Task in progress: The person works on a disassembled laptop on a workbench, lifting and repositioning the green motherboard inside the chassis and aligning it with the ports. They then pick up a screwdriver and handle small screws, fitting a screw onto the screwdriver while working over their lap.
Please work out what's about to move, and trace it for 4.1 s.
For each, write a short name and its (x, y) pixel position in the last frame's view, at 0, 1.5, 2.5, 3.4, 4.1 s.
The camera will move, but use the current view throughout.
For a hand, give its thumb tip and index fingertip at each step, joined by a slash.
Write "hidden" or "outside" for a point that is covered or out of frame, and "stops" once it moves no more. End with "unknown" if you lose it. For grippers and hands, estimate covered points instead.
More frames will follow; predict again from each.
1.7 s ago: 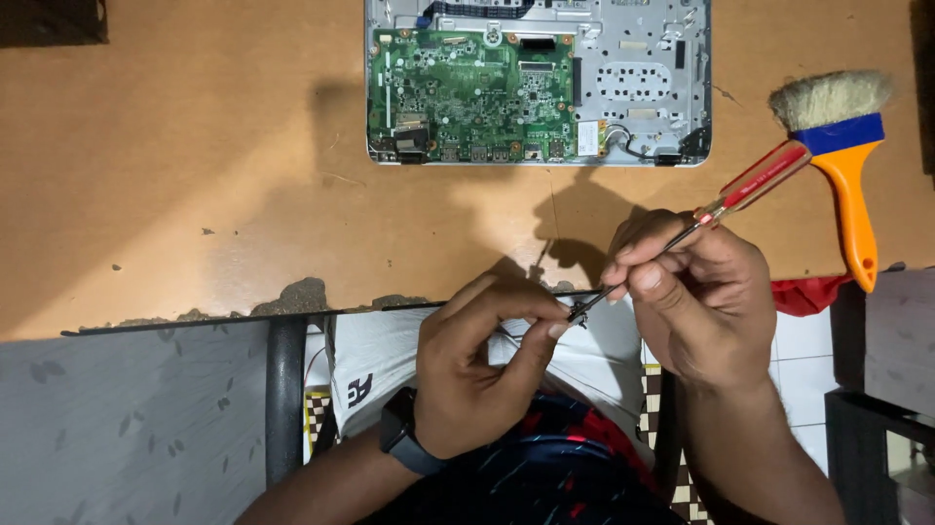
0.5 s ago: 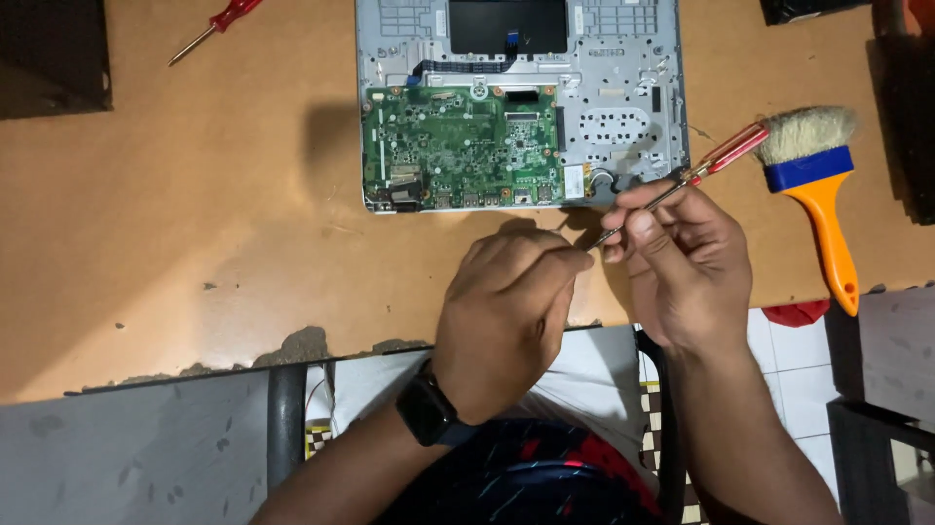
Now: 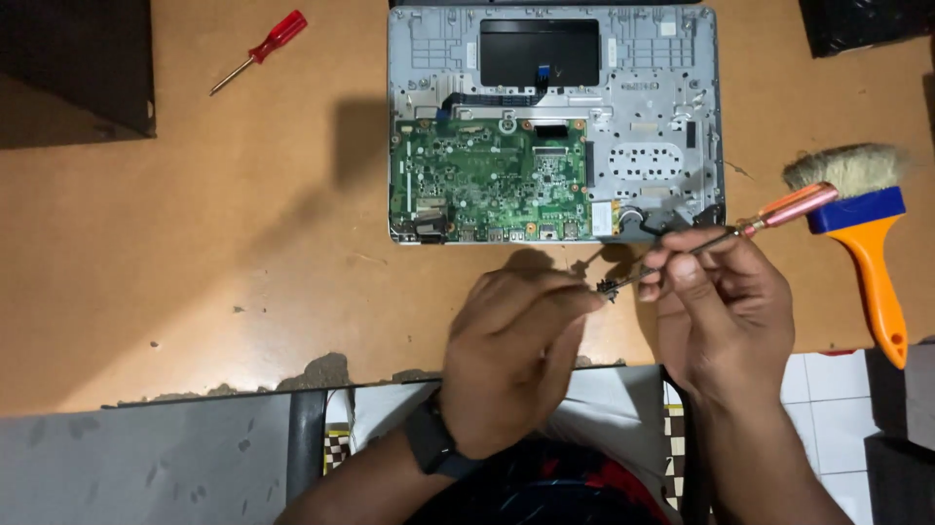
long red-handled screwdriver: (728, 235) (694, 284) (715, 254) (699, 247) (916, 132)
small screw: hidden hidden (394, 310) (356, 288) hidden
left hand: (580, 310)/(599, 302) (342, 240)/(350, 225) (381, 313)/(393, 302) (347, 303)/(346, 275) (337, 152)/(319, 146)
right hand: (675, 260)/(673, 243) (719, 275)/(714, 262) (684, 257)/(690, 242) (676, 255)/(678, 235) (832, 140)/(837, 146)

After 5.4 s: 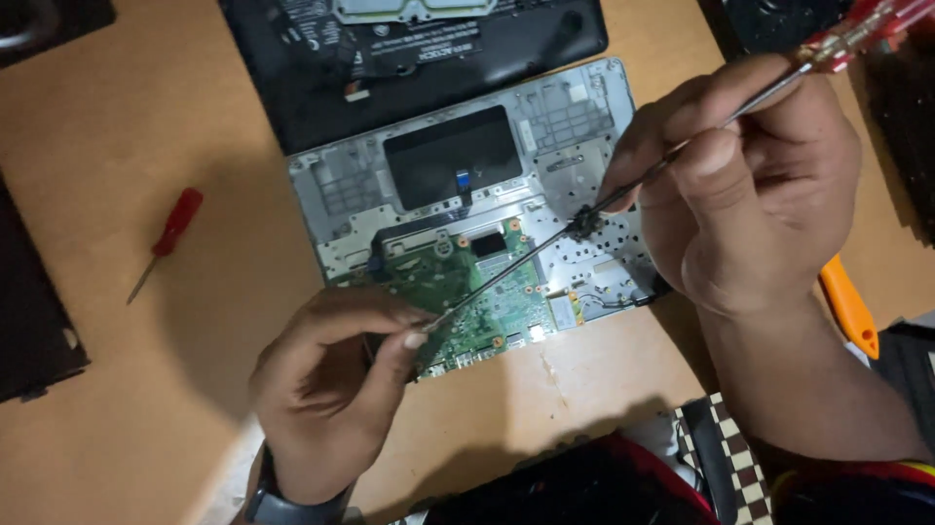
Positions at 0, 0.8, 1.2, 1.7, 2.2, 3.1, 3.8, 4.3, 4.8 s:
long red-handled screwdriver: (701, 136) (674, 167) (666, 159) (697, 146) (690, 131) (860, 252) (814, 273) (791, 300) (743, 336)
small screw: (431, 327) (431, 311) (430, 300) (442, 298) hidden hidden hidden hidden hidden
left hand: (417, 334)/(406, 320) (414, 318)/(411, 308) (418, 313)/(415, 303) (427, 313)/(429, 304) (430, 321)/(429, 306) (514, 349)/(554, 321) (522, 344)/(560, 313) (532, 346)/(556, 322) (639, 378)/(625, 358)
right hand: (701, 144)/(694, 121) (684, 157)/(680, 139) (665, 156)/(656, 141) (609, 199)/(619, 177) (616, 182)/(614, 170) (768, 272)/(775, 261) (706, 305)/(704, 295) (642, 349)/(675, 342) (599, 361)/(674, 354)

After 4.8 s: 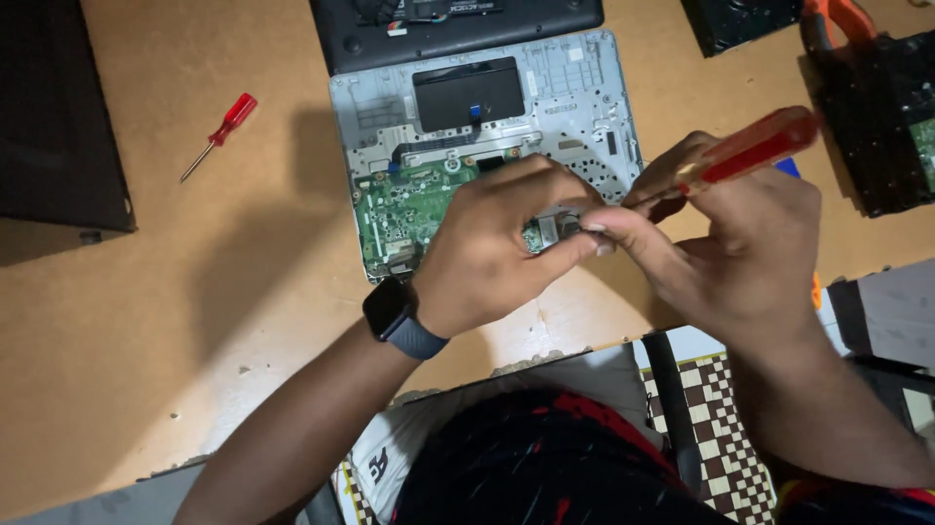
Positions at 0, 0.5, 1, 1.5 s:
long red-handled screwdriver: (684, 188) (689, 168) (679, 167) (677, 178)
left hand: (605, 238)/(595, 215) (619, 215)/(607, 207) (611, 218)/(600, 207) (618, 204)/(637, 204)
right hand: (574, 220)/(632, 211) (584, 222)/(633, 218) (622, 213)/(616, 191) (608, 215)/(610, 197)

